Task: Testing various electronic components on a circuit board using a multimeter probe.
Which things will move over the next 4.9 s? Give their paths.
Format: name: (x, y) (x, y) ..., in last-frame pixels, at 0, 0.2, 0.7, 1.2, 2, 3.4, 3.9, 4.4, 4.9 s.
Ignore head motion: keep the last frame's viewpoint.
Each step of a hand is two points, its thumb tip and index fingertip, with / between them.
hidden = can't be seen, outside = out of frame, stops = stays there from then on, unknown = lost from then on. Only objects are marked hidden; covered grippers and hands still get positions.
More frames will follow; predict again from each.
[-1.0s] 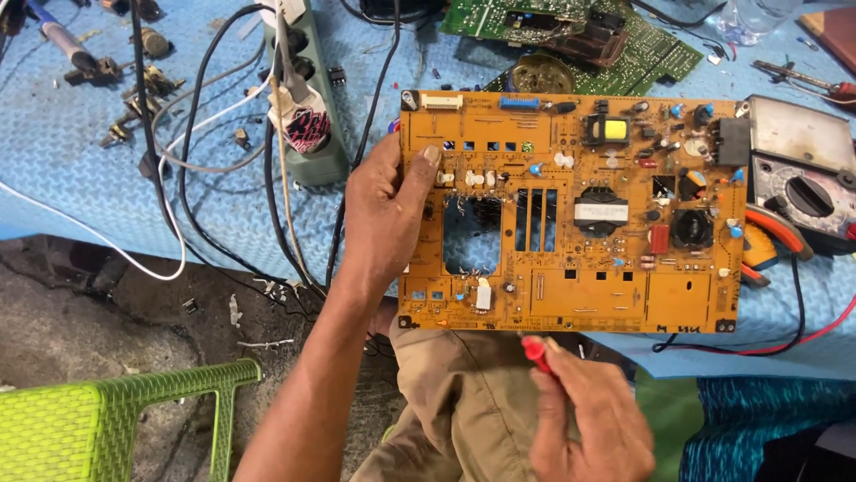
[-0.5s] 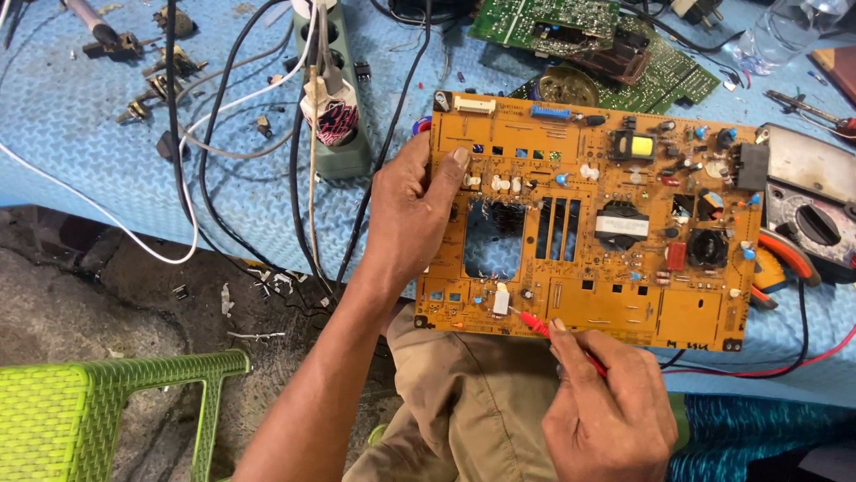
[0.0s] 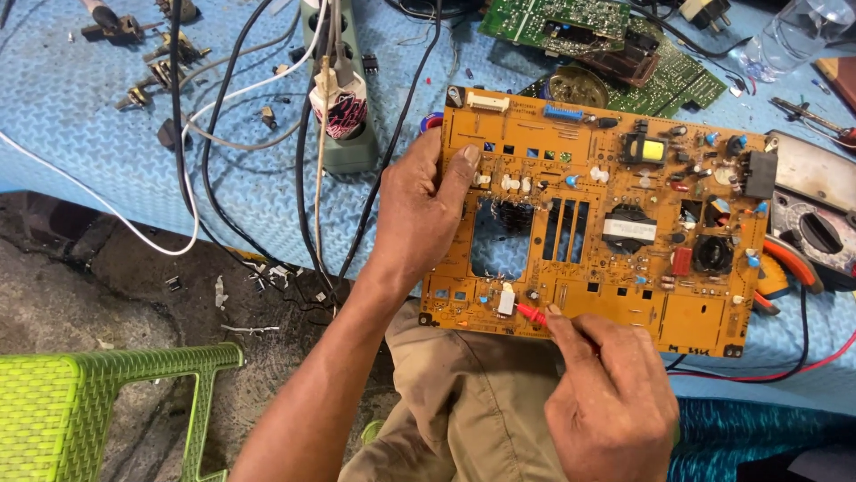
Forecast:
orange circuit board: (597, 222) (594, 221) (595, 221) (595, 223) (598, 223) (612, 228) (614, 230) (607, 228) (605, 232)
red multimeter probe: (540, 319) (536, 317) (533, 313) (532, 317) (538, 320) (564, 315) (578, 365) (531, 308) (527, 301)
left hand: (469, 153)/(443, 185) (469, 153)/(448, 183) (472, 154)/(446, 184) (471, 154)/(438, 184) (470, 153)/(440, 185) (479, 155)/(488, 153) (480, 154)/(479, 173) (476, 153)/(488, 143) (478, 151)/(453, 187)
right hand: (569, 323)/(555, 315) (565, 325)/(547, 319) (558, 317)/(548, 310) (551, 327)/(545, 318) (567, 330)/(539, 310) (572, 353)/(574, 324) (564, 332)/(554, 332) (557, 306)/(513, 300) (553, 290)/(525, 297)

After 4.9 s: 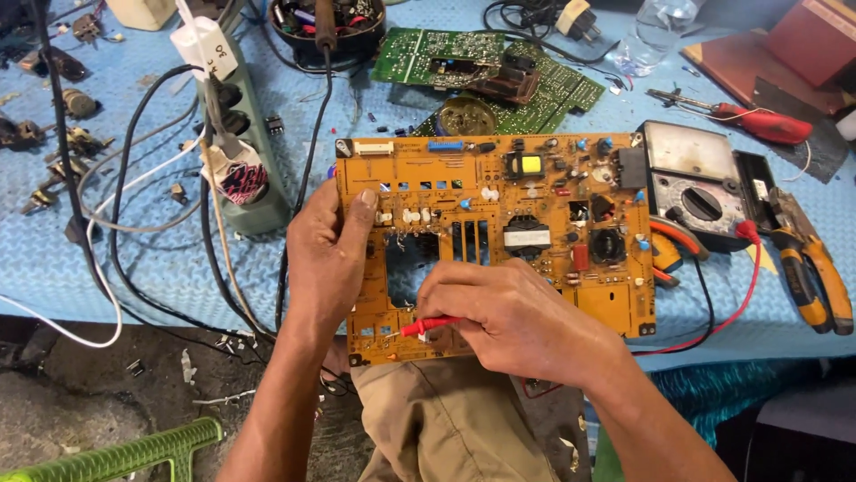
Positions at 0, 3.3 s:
left hand: (367, 195)/(351, 231) (379, 193)/(393, 200)
right hand: (460, 308)/(431, 321) outside

